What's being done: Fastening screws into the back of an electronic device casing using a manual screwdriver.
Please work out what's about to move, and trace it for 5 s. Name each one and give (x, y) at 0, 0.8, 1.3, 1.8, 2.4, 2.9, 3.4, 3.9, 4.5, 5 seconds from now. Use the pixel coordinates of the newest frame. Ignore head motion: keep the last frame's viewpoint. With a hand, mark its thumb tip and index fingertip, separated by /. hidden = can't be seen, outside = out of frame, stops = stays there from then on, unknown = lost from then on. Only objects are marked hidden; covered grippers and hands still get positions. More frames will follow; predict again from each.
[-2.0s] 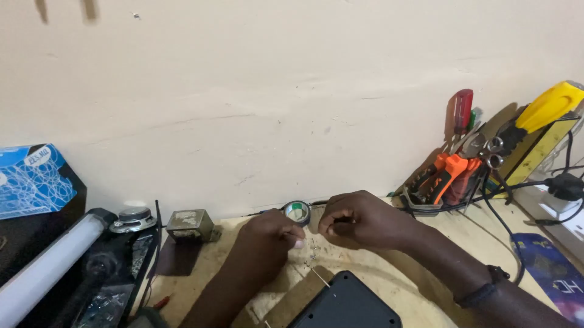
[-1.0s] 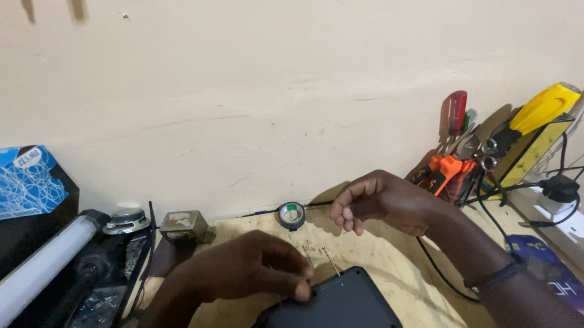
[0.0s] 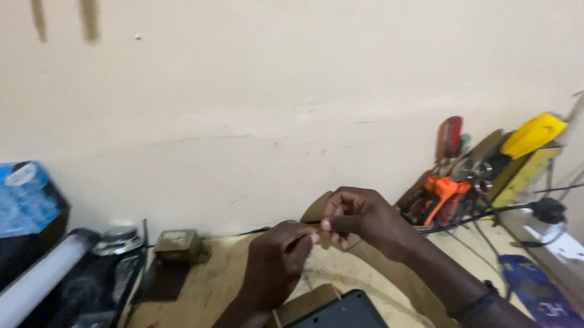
red-handled screwdriver: (451, 142) (451, 142) (461, 129) (402, 152) (386, 171) (381, 178) (382, 178) (391, 171) (416, 180) (419, 186)
small metal screw: hidden hidden hidden (319, 241) (320, 240) (318, 240) (319, 240) (323, 241) (358, 287) (354, 278)
left hand: (314, 236)/(318, 236) (313, 234)/(310, 241) (307, 229)/(305, 237) (319, 237)/(318, 240) (319, 242)/(316, 247) (321, 243)/(318, 248) (321, 242)/(316, 249) (317, 242)/(313, 238) (342, 313)/(350, 278) (342, 312)/(351, 278)
right hand: (320, 225)/(326, 222) (394, 161)/(397, 160) (454, 117)/(468, 122) (424, 126)/(429, 96) (406, 154)/(410, 129) (401, 165)/(405, 135) (400, 164)/(405, 135) (413, 155)/(416, 126) (441, 154)/(442, 92) (451, 166)/(444, 103)

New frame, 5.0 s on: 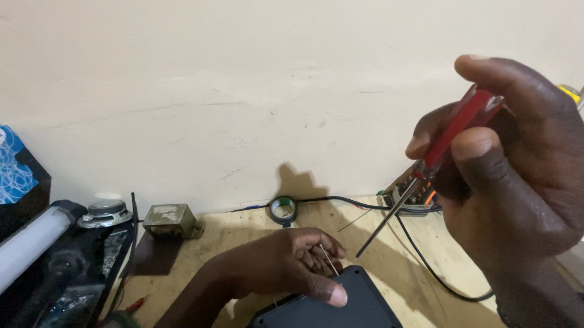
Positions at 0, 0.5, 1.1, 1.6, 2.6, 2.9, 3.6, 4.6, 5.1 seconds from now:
red-handled screwdriver: (432, 161) (437, 160) (428, 161) (428, 162) (360, 177) (339, 157) (349, 141) (360, 148) (348, 136)
black electronic device casing: (334, 308) (332, 308) (332, 308) (332, 308) (330, 301) (311, 296) (296, 301) (298, 303) (292, 284)
left hand: (340, 296)/(349, 262) (347, 265)/(347, 264) (344, 267)/(347, 256) (345, 275)/(355, 265) (327, 307)/(330, 263) (314, 286)/(313, 270) (299, 294)/(294, 278) (303, 299)/(304, 269) (306, 315)/(303, 270)
right hand: (476, 135)/(465, 66) (488, 133)/(478, 64) (477, 130)/(470, 67) (470, 129)/(456, 60) (338, 157)/(351, 168) (313, 131)/(314, 133) (312, 162)/(330, 159) (329, 181)/(328, 159) (335, 148)/(304, 118)

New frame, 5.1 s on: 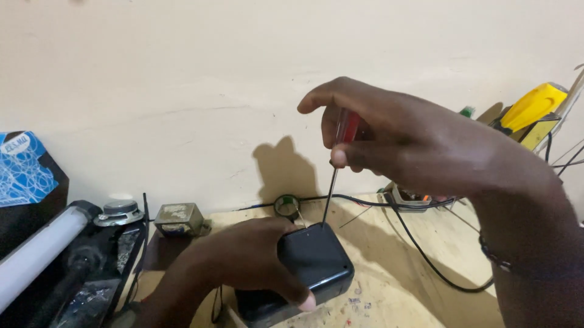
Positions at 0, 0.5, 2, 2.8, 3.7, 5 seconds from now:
red-handled screwdriver: (343, 138) (338, 157) (332, 155) (339, 153) (335, 156) (335, 139)
left hand: (307, 302)/(305, 264) (335, 200)/(333, 180) (336, 199)/(341, 200) (332, 200)/(351, 200) (330, 205)/(348, 206) (334, 203)/(349, 210)
right hand: (331, 149)/(303, 122) (308, 135)/(324, 135) (311, 129)/(332, 125) (321, 134)/(322, 138) (330, 149)/(316, 140) (318, 153)/(297, 120)

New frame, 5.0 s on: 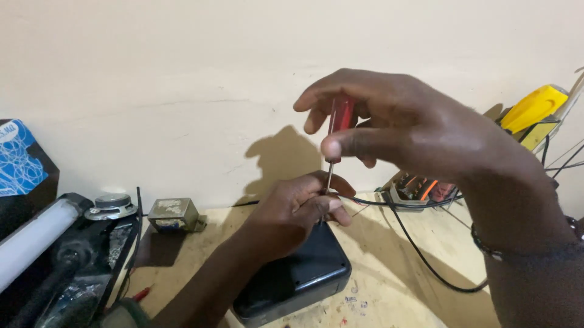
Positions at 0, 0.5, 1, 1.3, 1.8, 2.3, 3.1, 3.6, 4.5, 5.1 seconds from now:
red-handled screwdriver: (337, 132) (335, 130) (335, 127) (331, 158) (332, 149) (342, 127) (317, 195) (296, 207) (285, 225) (264, 236)
black electronic device casing: (293, 274) (293, 274) (293, 274) (293, 274) (293, 274) (293, 274) (315, 292) (317, 291) (295, 299) (285, 303)
left hand: (333, 199)/(348, 206) (333, 198)/(349, 198) (330, 194)/(350, 198) (339, 196)/(352, 201) (333, 195)/(350, 200) (340, 198)/(345, 186) outside/(279, 277) (300, 317)/(293, 278) (251, 297)/(269, 268) (226, 276)/(247, 261)
right hand: (319, 146)/(298, 112) (322, 143)/(301, 109) (310, 151)/(309, 113) (308, 143)/(317, 139) (328, 144)/(325, 137) (326, 110)/(325, 93) (330, 216)/(332, 206) (312, 228)/(309, 228) (291, 247)/(274, 253) (262, 250)/(250, 252)

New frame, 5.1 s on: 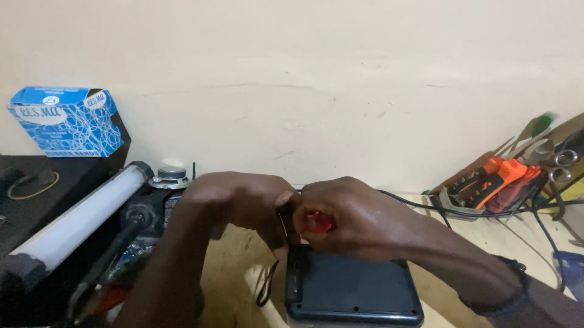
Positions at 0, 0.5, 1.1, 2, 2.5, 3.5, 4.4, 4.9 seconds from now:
red-handled screwdriver: (318, 222) (320, 236) (325, 240) (400, 114) (367, 132) (344, 177) (352, 168) (350, 172)
black electronic device casing: (352, 286) (380, 289) stops
left hand: (278, 256)/(296, 245) (285, 254)/(305, 237) (291, 257)/(304, 238) (313, 255)/(322, 245) (310, 256)/(321, 245) (327, 243)/(337, 246) (321, 231)/(342, 247) (334, 249)/(343, 256)
right hand: (314, 236)/(303, 236) (325, 246)/(307, 243) (329, 245)/(308, 246) (374, 131)/(400, 69) (349, 146)/(359, 90) (356, 146)/(315, 131) (366, 142)/(320, 121) (353, 150)/(313, 131)

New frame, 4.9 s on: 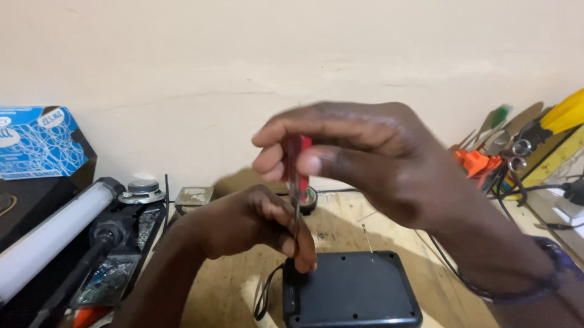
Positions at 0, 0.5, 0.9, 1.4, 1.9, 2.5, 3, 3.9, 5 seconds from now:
red-handled screwdriver: (298, 179) (292, 179) (294, 180) (292, 164) (289, 168) (298, 174) (292, 164) (287, 162) (296, 176)
black electronic device casing: (350, 291) (350, 291) (350, 291) (350, 291) (350, 291) (350, 291) (350, 291) (350, 291) (340, 301)
left hand: (301, 254)/(311, 259) (299, 250)/(317, 257) (304, 256)/(318, 261) (304, 258)/(321, 264) (306, 257)/(321, 261) (307, 256)/(315, 264) (308, 251)/(323, 264) (302, 257)/(319, 267) (307, 262)/(320, 271)
right hand: (298, 157)/(260, 141) (277, 165)/(253, 145) (291, 171)/(249, 140) (278, 169)/(258, 151) (278, 193)/(268, 148) (264, 180)/(290, 168) (264, 170)/(268, 156) (272, 184)/(261, 152) (286, 195)/(264, 174)

